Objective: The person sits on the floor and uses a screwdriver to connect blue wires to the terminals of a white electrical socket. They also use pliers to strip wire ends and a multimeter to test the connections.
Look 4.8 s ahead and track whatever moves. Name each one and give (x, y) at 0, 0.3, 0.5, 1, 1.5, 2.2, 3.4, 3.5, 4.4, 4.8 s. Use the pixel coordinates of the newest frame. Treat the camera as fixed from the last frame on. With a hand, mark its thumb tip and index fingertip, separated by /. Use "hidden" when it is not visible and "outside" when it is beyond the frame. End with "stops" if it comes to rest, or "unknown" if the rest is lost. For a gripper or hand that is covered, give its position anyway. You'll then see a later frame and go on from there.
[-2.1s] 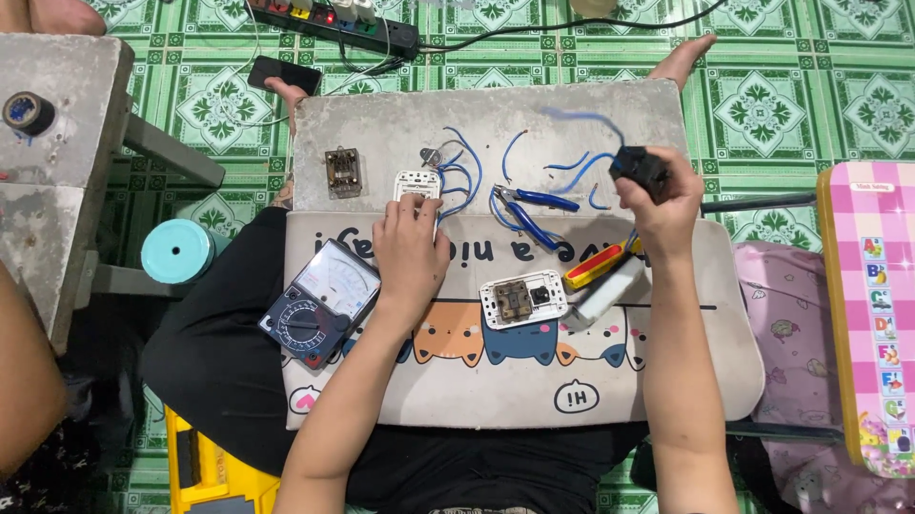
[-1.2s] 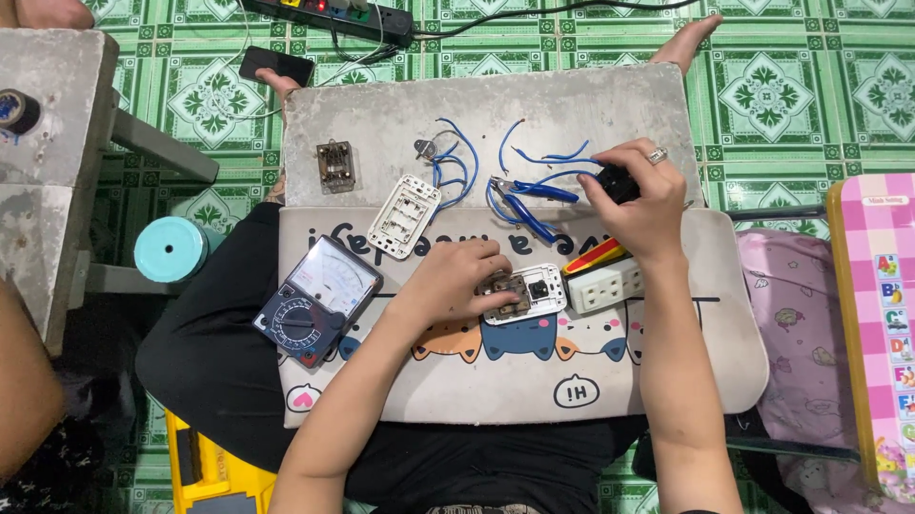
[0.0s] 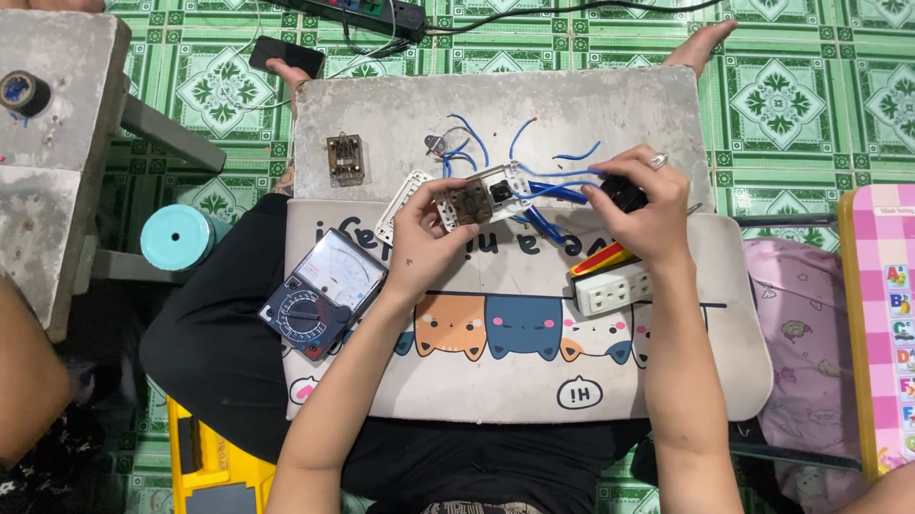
white socket with brown and black modules: (482, 198) (474, 197) (470, 197) (468, 196) (469, 210) (469, 218) (477, 216) (476, 215) (465, 204) (465, 207)
black breaker with blue wires: (622, 191) (615, 200) (613, 200) (613, 202) (615, 200) (605, 207) (603, 203) (603, 207) (600, 213) (591, 213)
left hand: (474, 231)/(463, 180) (463, 227)/(454, 176) (460, 226)/(451, 175) (454, 222)/(444, 172) (440, 208)/(435, 155) (463, 196)/(458, 154) (469, 254)/(489, 172) (469, 253)/(485, 168) (486, 245)/(490, 184) (483, 242)/(493, 187)
right hand: (583, 180)/(592, 168) (575, 194)/(581, 182) (575, 195)/(581, 183) (573, 196)/(577, 185) (575, 192)/(580, 182) (564, 204)/(569, 193) (565, 202)/(570, 190) (562, 209)/(567, 194) (560, 212)/(561, 201) (553, 214)/(555, 201)

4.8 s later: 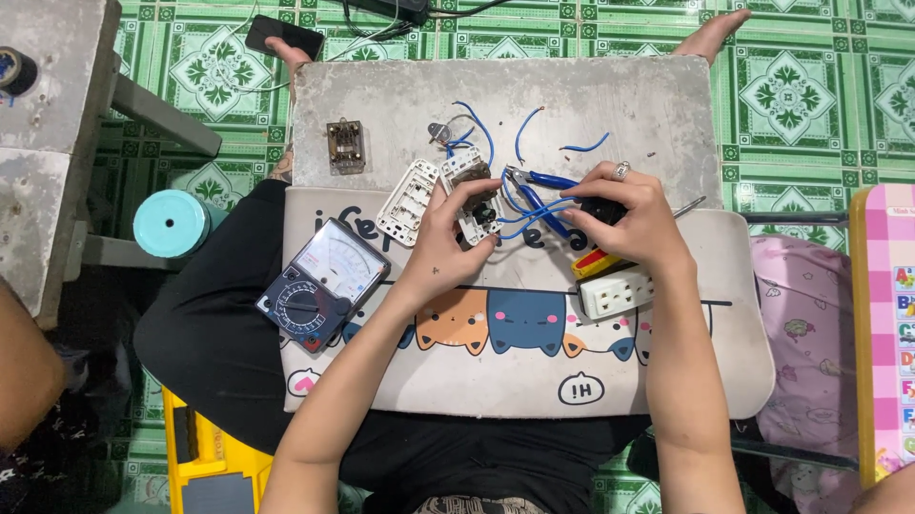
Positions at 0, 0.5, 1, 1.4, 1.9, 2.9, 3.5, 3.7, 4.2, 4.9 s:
white socket with brown and black modules: (472, 198) (473, 198) (473, 198) (479, 198) (485, 198) (477, 199) (483, 200) (484, 201) (482, 200) (494, 205)
left hand: (490, 236)/(502, 179) (485, 234)/(501, 183) (478, 231)/(502, 186) (477, 236)/(507, 194) (495, 226)/(504, 216) (479, 236)/(498, 210) (494, 231)/(507, 208) (495, 232)/(509, 207) (495, 231)/(500, 182) (507, 237)/(505, 206)
right hand: (562, 209)/(564, 195) (563, 211)/(563, 198) (564, 209)/(565, 196) (566, 210)/(567, 196) (566, 210)/(566, 196) (565, 219)/(565, 202) (564, 213)/(564, 208) (531, 232)/(531, 218) (519, 225)/(521, 224) (521, 228)/(515, 226)

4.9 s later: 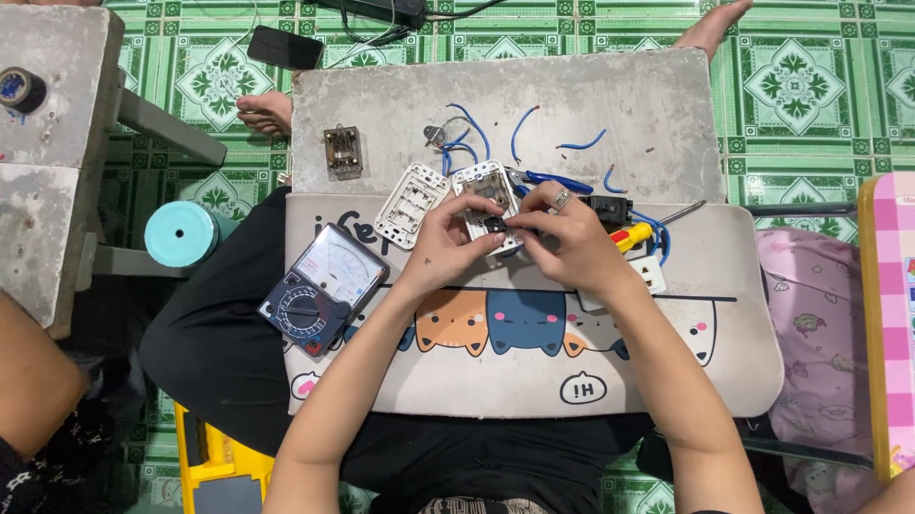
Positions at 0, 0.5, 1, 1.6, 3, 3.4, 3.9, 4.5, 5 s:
white socket with brown and black modules: (489, 206) (485, 199) (486, 201) (457, 173) (488, 196) (493, 202) (492, 200) (489, 205) (489, 211)
left hand: (503, 237)/(500, 206) (497, 227)/(509, 204) (496, 228)/(508, 207) (468, 219)/(472, 184) (504, 235)/(509, 206) (503, 234)/(512, 210) (499, 235)/(511, 211) (505, 229)/(490, 167) (498, 234)/(494, 172)

